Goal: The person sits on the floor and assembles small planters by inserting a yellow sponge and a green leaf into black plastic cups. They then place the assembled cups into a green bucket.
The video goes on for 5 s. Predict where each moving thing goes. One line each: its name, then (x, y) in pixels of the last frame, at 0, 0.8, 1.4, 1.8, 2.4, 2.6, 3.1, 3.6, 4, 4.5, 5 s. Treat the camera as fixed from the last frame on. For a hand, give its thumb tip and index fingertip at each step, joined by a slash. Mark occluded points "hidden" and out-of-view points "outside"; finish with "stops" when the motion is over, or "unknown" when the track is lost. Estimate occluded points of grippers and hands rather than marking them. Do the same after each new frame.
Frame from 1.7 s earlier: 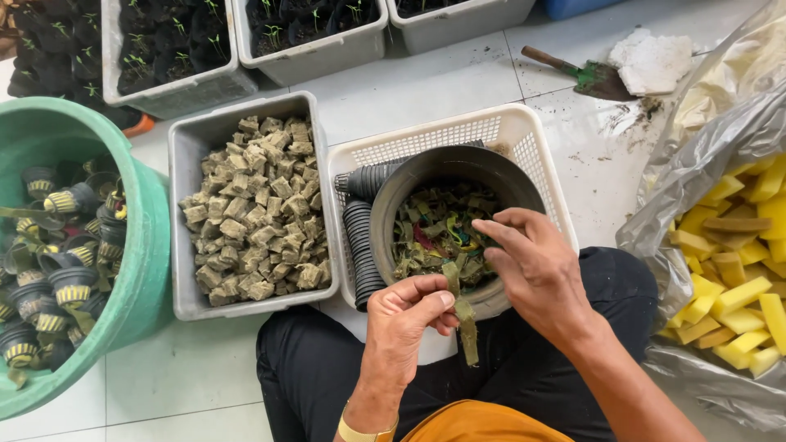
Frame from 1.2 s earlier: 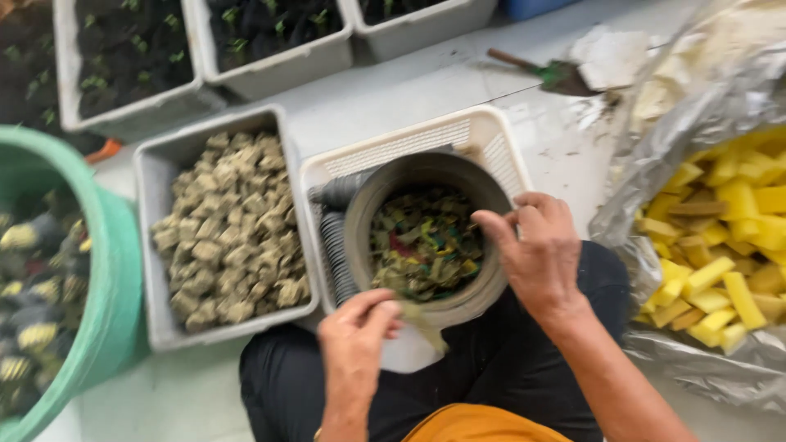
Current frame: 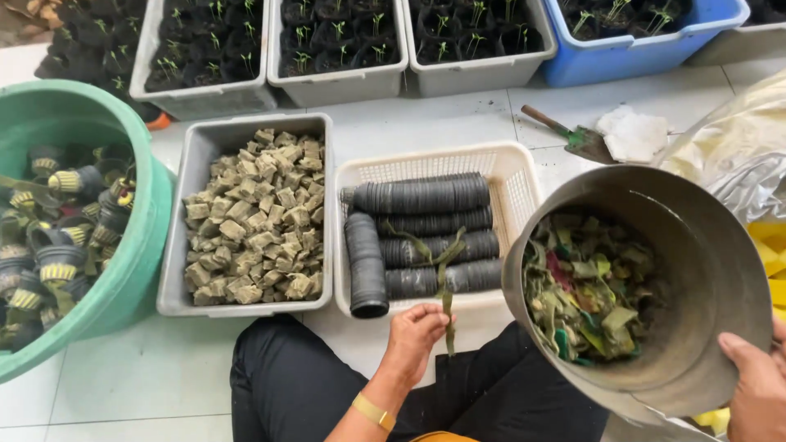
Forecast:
round gray pot of green scraps: (636, 290) (445, 315) (470, 309) stops
olive green leaf-like strip: (448, 317) (369, 340) (466, 325) (471, 342) (463, 279) (447, 271) (464, 282) (456, 285) (483, 319) (474, 302) (470, 319)
left hand: (442, 314)/(445, 310) (366, 322)/(367, 312) (457, 326)/(457, 321) (460, 327)/(460, 321) (460, 277)/(462, 277) (429, 261)/(434, 259) (453, 283)/(455, 279) (435, 275)/(439, 273) (465, 305)/(472, 290) (465, 298)/(472, 298) (468, 326)/(473, 327)
right hand: (731, 340)/(746, 317) (515, 305)/(516, 286) (479, 349)/(486, 320) (476, 340)/(480, 335) (473, 292)/(475, 285) (475, 313)/(479, 310) (479, 307)/(486, 294) (484, 320)/(492, 308) (502, 308)/(493, 301) (495, 318)/(498, 309) (506, 320)/(502, 315)

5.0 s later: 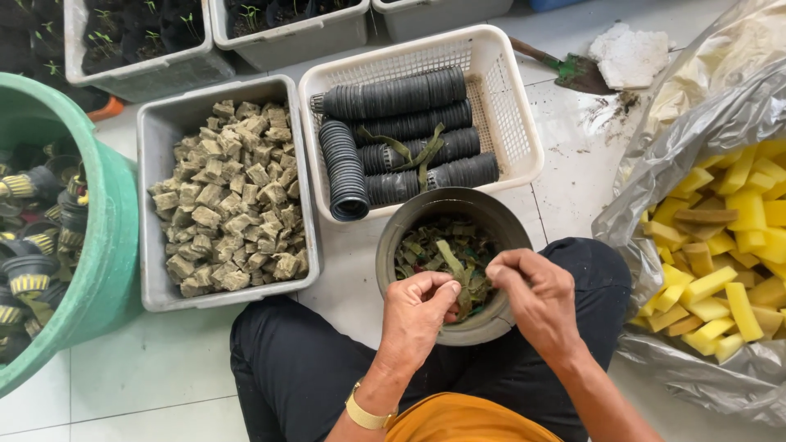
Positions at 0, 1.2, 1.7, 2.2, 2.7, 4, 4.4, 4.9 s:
olive green leaf-like strip: (459, 275) (455, 295) (451, 287) (454, 282) (449, 279) (441, 276) stops
left hand: (457, 282)/(463, 283) (449, 294)/(454, 294) (452, 284)/(455, 282) (454, 287)/(457, 285) (444, 280)/(446, 276) (452, 279)/(451, 271) (443, 275)/(443, 270) (431, 274)/(429, 270)
right hand: (496, 271)/(492, 266) (489, 265)/(490, 267) (465, 286)/(465, 277) (495, 260)/(497, 263) (490, 269)/(490, 266) (472, 278)/(474, 274) (490, 270)/(492, 266) (493, 270)/(493, 265)

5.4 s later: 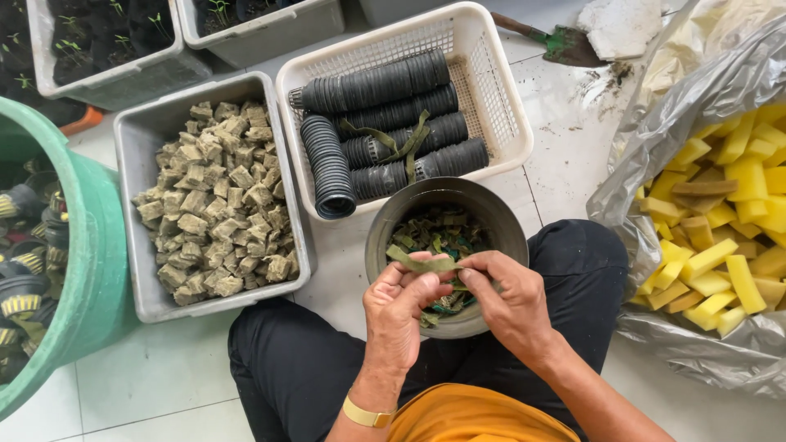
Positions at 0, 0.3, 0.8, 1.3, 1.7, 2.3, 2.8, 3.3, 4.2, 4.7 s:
olive green leaf-like strip: (430, 265) (445, 271) (438, 253) (432, 253) (418, 249) (421, 244) (399, 213) (393, 150) stops
olive green leaf-like strip: hidden hidden hidden hidden hidden hidden hidden hidden (490, 281) (468, 284)
left hand: (431, 278)/(431, 257) (439, 274)/(443, 270) (439, 268)/(443, 267) (431, 268)/(436, 266) (417, 260)/(420, 255) (426, 258)/(420, 245) (403, 223)/(400, 211) (398, 172)/(387, 156) (453, 296)/(449, 285) (465, 288)/(469, 283)
right hand: (467, 271)/(465, 263) (461, 284)/(456, 288) (458, 279)/(457, 269) (467, 272)/(469, 267) (476, 273)/(478, 273) (476, 279)/(479, 281) (471, 297)/(468, 302) (508, 294)/(505, 285) (504, 273)/(495, 276) (476, 289)/(471, 277)

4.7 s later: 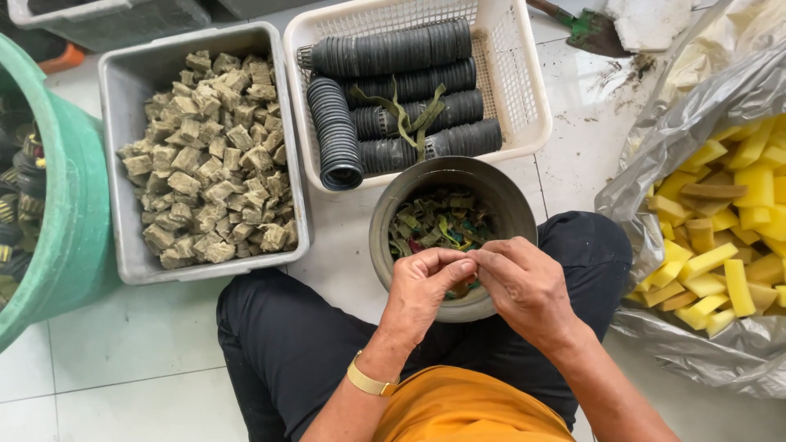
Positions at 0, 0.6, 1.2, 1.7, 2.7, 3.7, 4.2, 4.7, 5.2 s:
olive green leaf-like strip: (472, 259) (524, 232) (463, 235) (455, 246) (479, 278) (475, 248) (472, 281) (454, 251) (447, 239)
left hand: (467, 262)/(471, 258) (436, 275)/(438, 274) (451, 242)/(456, 221) (452, 261)/(462, 257) (468, 280)/(469, 261) (469, 264)/(469, 254) (464, 260)/(466, 251) (443, 250)/(447, 243) (428, 237)/(433, 232)
right hand: (479, 264)/(476, 251) (566, 213)/(569, 201) (480, 274)/(485, 269) (486, 258)/(478, 263) (497, 235)/(489, 228) (484, 255)/(477, 252) (481, 256)/(482, 246) (484, 241)/(485, 239) (481, 238)/(483, 238)

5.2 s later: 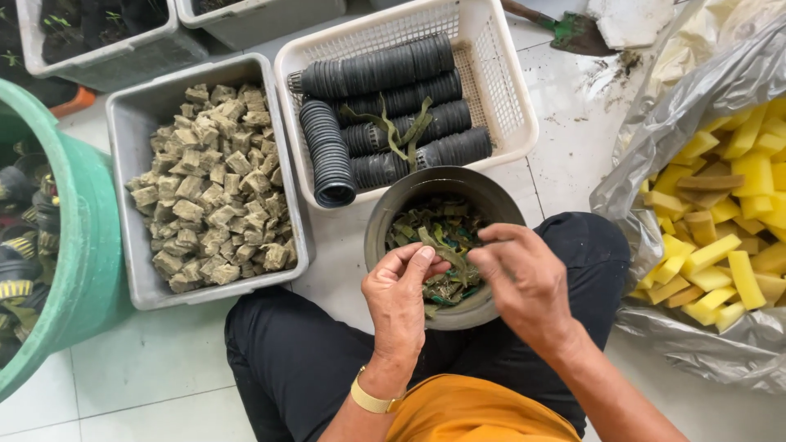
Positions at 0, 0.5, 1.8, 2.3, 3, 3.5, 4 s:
olive green leaf-like strip: (446, 252) (468, 294) (460, 251) (472, 251) (445, 257) (461, 242) (421, 245)
left hand: (427, 251)/(433, 245) (452, 268)/(454, 257) (451, 261)/(451, 247) unknown
right hand: (478, 249)/(481, 249) (471, 269)/(466, 268) (475, 264)/(472, 264) (521, 262)/(514, 262) (498, 280)/(500, 282) (493, 277)/(500, 273) (495, 286)/(503, 283)

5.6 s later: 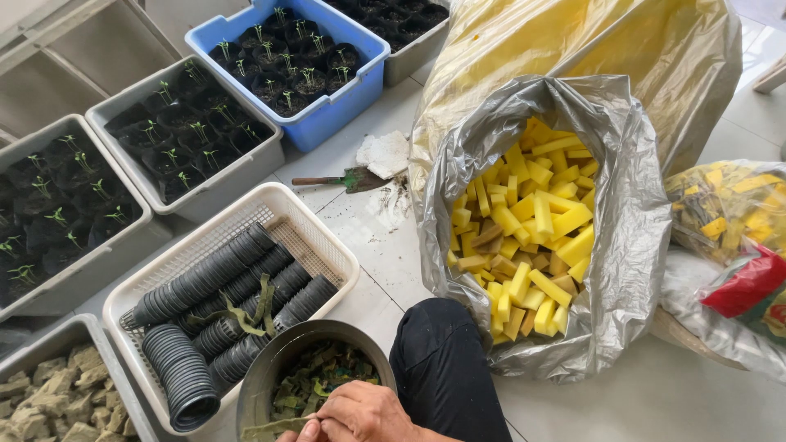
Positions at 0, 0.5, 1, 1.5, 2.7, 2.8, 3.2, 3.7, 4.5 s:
olive green leaf-like strip: (280, 426) (292, 436) outside (297, 436) outside outside (278, 426) (305, 432) (239, 385)
right hand: (323, 425)/(326, 417) (320, 424)/(328, 423) outside/(320, 432) (334, 431)/(336, 426) (300, 435)/(293, 419) (295, 438)/(291, 426) (324, 402)/(327, 398) (314, 422)/(308, 408) (356, 396)/(359, 390)

